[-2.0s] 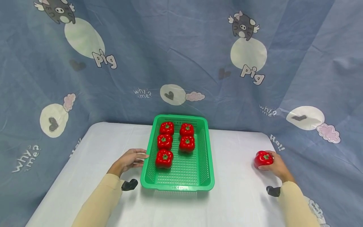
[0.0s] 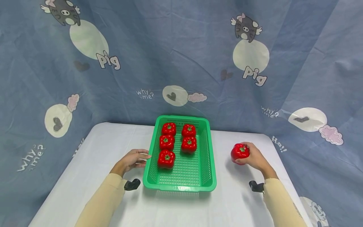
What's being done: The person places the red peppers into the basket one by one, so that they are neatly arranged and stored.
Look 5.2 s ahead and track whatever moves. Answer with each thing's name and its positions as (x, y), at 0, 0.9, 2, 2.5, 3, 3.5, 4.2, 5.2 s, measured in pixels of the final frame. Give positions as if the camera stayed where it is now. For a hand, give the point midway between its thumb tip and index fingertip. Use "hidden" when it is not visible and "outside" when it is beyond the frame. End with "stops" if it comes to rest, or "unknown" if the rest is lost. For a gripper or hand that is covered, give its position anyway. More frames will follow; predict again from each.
red bell pepper: (240, 153) (225, 145) (215, 141) (205, 143) (197, 147) (192, 151) (191, 157) (191, 161)
right hand: (233, 151) (217, 145) (207, 140) (197, 143) (190, 146) (185, 150) (183, 156) (183, 161)

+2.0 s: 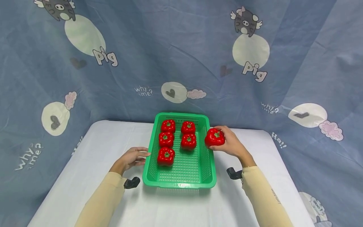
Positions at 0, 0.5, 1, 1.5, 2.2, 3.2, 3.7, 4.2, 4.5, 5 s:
red bell pepper: (215, 138) (205, 140) (197, 144) (192, 149) (191, 154) (190, 158) stops
right hand: (207, 138) (196, 140) (189, 143) (184, 147) (183, 153) (183, 159) (183, 159) (184, 158) (184, 157) (187, 156)

